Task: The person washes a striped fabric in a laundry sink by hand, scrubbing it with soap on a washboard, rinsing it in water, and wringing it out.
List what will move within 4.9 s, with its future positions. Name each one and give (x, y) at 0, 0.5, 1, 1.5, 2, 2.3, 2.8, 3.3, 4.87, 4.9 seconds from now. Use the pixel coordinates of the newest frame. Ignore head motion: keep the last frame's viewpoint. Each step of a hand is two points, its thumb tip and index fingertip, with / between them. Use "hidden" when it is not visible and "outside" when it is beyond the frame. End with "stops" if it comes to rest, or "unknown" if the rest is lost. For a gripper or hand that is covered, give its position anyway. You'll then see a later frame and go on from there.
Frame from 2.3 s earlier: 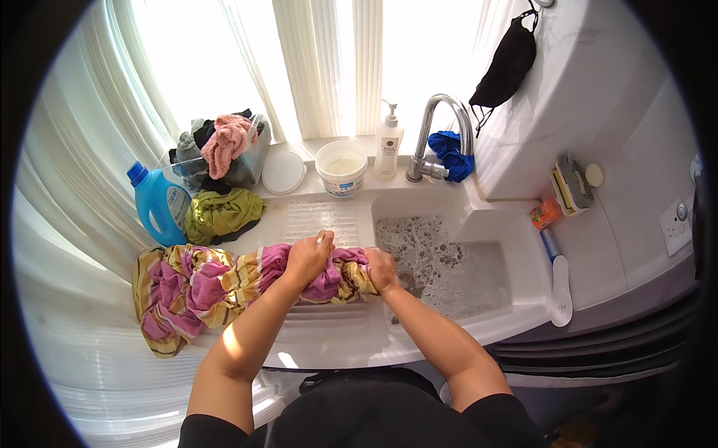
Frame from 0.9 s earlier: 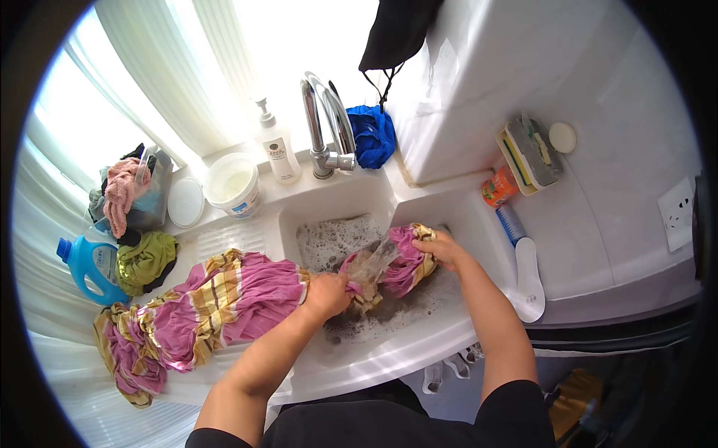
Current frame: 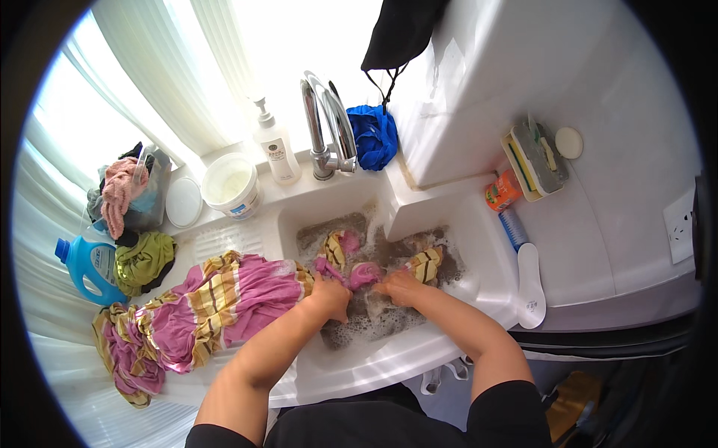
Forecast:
pink and yellow striped fabric: (252, 297) (218, 306) (241, 316) (172, 335) (180, 331) (178, 329) (177, 339) (175, 336) (176, 328) (177, 328)
left hand: (342, 318)/(342, 295) (285, 322)/(275, 267) (227, 333)/(224, 309) (217, 324)/(205, 313) (245, 280)/(242, 273) (239, 287)/(226, 289) (267, 342)/(241, 322) (260, 334)/(235, 302) (245, 274)/(240, 284) (245, 270)/(240, 281)
right hand: (396, 290)/(379, 285) (358, 303)/(368, 247) (348, 261)/(357, 251) (238, 285)/(240, 268) (250, 295)/(270, 254) (246, 315)/(247, 286) (264, 359)/(247, 312) (264, 355)/(247, 291) (251, 312)/(255, 289) (250, 308)/(256, 287)

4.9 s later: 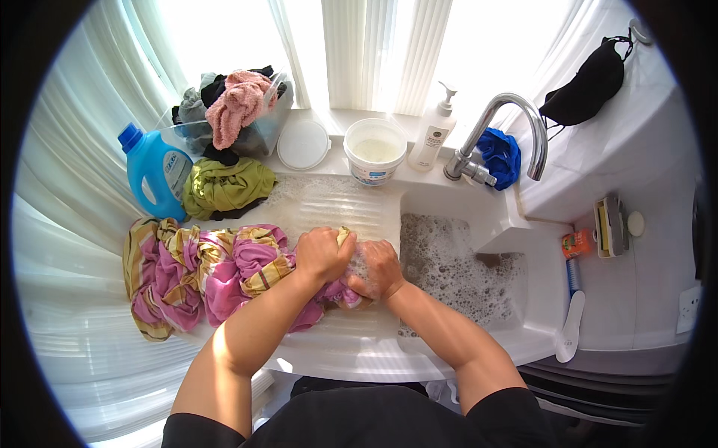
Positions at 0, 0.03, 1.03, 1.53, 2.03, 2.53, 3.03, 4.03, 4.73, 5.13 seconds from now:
pink and yellow striped fabric: (247, 269) (249, 269) (320, 280) (320, 280) (301, 287) (283, 282) (293, 277) (247, 277) (243, 267) (244, 284)
left hand: (354, 238)/(338, 246) (355, 233)/(338, 242) (418, 316)/(428, 281) (431, 297)/(434, 258) (397, 314)/(398, 253) (401, 314)/(412, 259) (276, 294)/(277, 275) (351, 263)/(328, 250) (346, 217)/(324, 221) (362, 309)/(332, 298)
right hand: (347, 277)/(358, 255) (348, 272)/(359, 253) (427, 326)/(430, 282) (457, 286)/(469, 272) (424, 275)/(422, 245) (419, 278)/(422, 262) (427, 228)/(438, 216) (339, 293)/(354, 255) (338, 251)/(350, 223) (347, 325)/(354, 298)

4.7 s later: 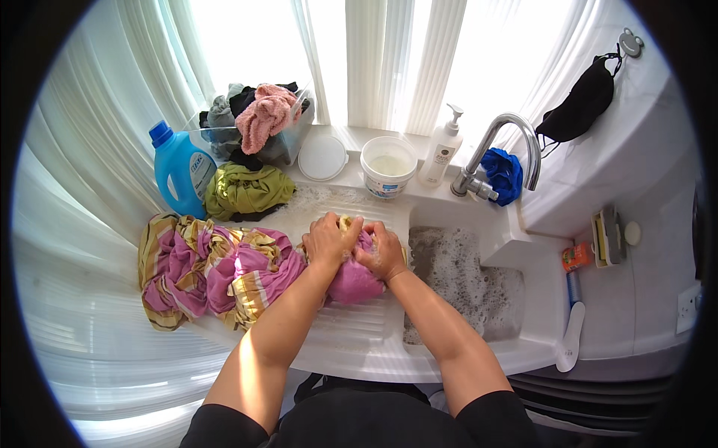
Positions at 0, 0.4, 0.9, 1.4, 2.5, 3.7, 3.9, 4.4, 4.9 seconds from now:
pink and yellow striped fabric: (258, 269) (260, 282) (257, 278) (253, 268) (256, 272) (337, 271) (347, 272) (354, 274) (356, 278)
left hand: (357, 228)/(336, 231) (370, 310)/(341, 299) (370, 296)/(344, 263) (364, 231)/(338, 218) (358, 261)/(350, 257) (419, 285)/(426, 265) (439, 283)/(446, 259) (415, 309)/(422, 284) (423, 288)/(424, 241)
right hand: (349, 258)/(360, 233) (354, 327)/(362, 300) (352, 317)/(362, 256) (347, 271)/(359, 223) (351, 297)/(358, 264) (519, 309)/(538, 308) (491, 317)/(516, 294) (417, 317)/(420, 284) (433, 287)/(438, 267)

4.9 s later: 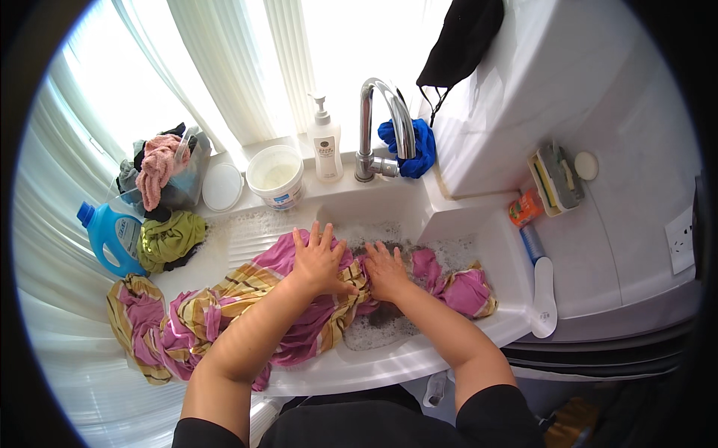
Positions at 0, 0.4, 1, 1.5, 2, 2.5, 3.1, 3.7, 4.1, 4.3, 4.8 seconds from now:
pink and yellow striped fabric: (286, 293) (292, 318) (263, 308) (223, 298) (207, 306) (206, 301) (211, 304) (207, 304) (215, 300) (214, 301) (243, 297)
left hand: (353, 289)/(341, 240) (327, 309)/(307, 246) (248, 329)/(241, 301) (211, 301)/(200, 274) (271, 337)/(256, 321) (276, 311)/(266, 285) (289, 334)/(278, 296) (289, 334)/(278, 293) (288, 293)/(280, 291) (285, 282)/(279, 287) (247, 286)/(221, 258)
right hand: (373, 281)/(373, 259) (392, 302)/(391, 270) (403, 256)/(410, 235) (274, 296)/(277, 263) (282, 360)/(274, 315) (287, 330)/(298, 276) (288, 344)/(291, 296) (296, 345)/(289, 308) (287, 325)/(294, 294) (285, 314)/(293, 289) (345, 288)/(356, 280)

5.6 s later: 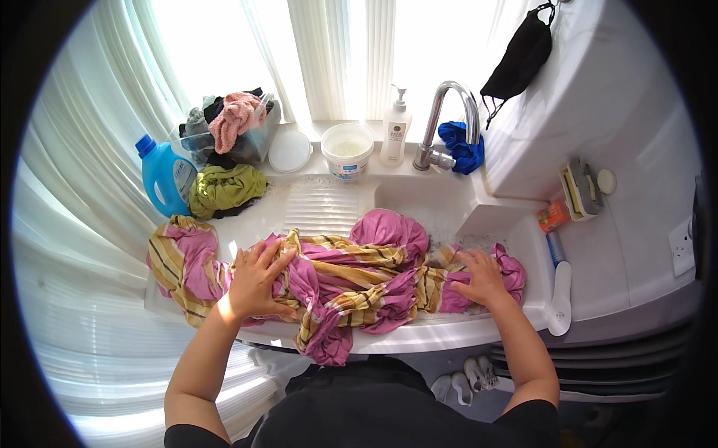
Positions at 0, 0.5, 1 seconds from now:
pink and yellow striped fabric: (328, 280) (334, 257) (356, 260)
left hand: (296, 316)/(295, 252) (264, 225)/(261, 224) (364, 271)/(359, 205)
right hand: (457, 286)/(466, 253) (455, 224)/(459, 218) (432, 273)/(441, 226)

